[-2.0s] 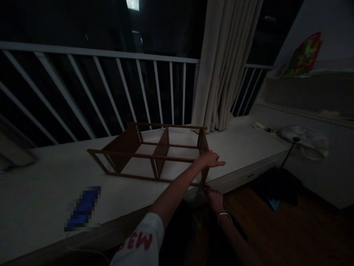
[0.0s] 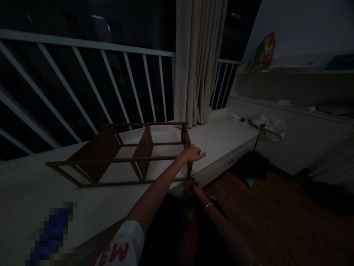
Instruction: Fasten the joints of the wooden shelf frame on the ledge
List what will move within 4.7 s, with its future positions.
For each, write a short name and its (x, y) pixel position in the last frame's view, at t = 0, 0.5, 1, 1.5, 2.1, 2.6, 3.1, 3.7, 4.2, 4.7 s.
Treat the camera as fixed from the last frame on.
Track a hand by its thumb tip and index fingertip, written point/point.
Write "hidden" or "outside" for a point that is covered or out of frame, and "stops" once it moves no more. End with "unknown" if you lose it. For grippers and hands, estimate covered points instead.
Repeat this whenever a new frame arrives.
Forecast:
right hand: (189, 181)/(188, 184) (189, 181)/(187, 183) (189, 184)/(191, 184) (189, 181)/(191, 182) (191, 182)/(191, 186) (191, 183)/(189, 184) (192, 183)/(195, 188) stops

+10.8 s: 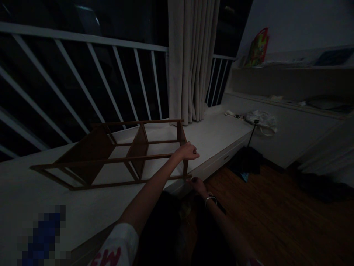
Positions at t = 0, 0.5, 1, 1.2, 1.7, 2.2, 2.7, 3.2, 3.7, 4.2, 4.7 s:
right hand: (188, 181)/(191, 183) (190, 179)/(194, 179) (190, 179)/(194, 179) (190, 179)/(193, 178) (190, 179)/(193, 178) (189, 182)/(187, 178) (187, 179)/(186, 182) (187, 178)/(186, 184) (187, 179)/(184, 181) (184, 181)/(184, 183) (189, 185)/(188, 183)

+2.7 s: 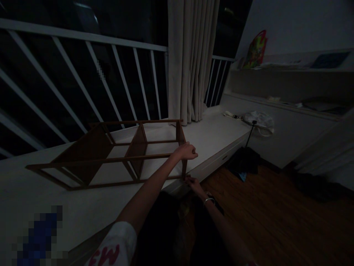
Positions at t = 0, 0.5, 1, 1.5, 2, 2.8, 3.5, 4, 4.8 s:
right hand: (186, 178)/(184, 181) (186, 178)/(185, 184) (186, 178)/(183, 181) (183, 180)/(182, 183) (188, 185)/(186, 183) (190, 185)/(188, 182) (191, 184)/(188, 180) (192, 179)/(193, 179) (190, 179)/(190, 177)

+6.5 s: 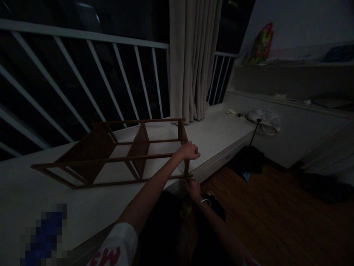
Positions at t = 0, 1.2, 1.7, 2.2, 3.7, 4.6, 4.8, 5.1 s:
right hand: (184, 180)/(185, 180) (187, 181)/(189, 181) (189, 181)/(188, 182) (188, 181)/(187, 183) (191, 179)/(192, 181) (191, 182)/(189, 178) (191, 184)/(187, 179) (190, 181)/(187, 177)

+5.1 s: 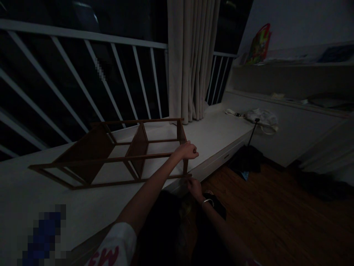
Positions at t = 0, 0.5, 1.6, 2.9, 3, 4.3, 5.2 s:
right hand: (188, 181)/(185, 177) (185, 180)/(183, 181) (185, 181)/(189, 182) (191, 181)/(192, 180) (191, 181)/(192, 180) (189, 182)/(187, 181) (185, 178)/(184, 179)

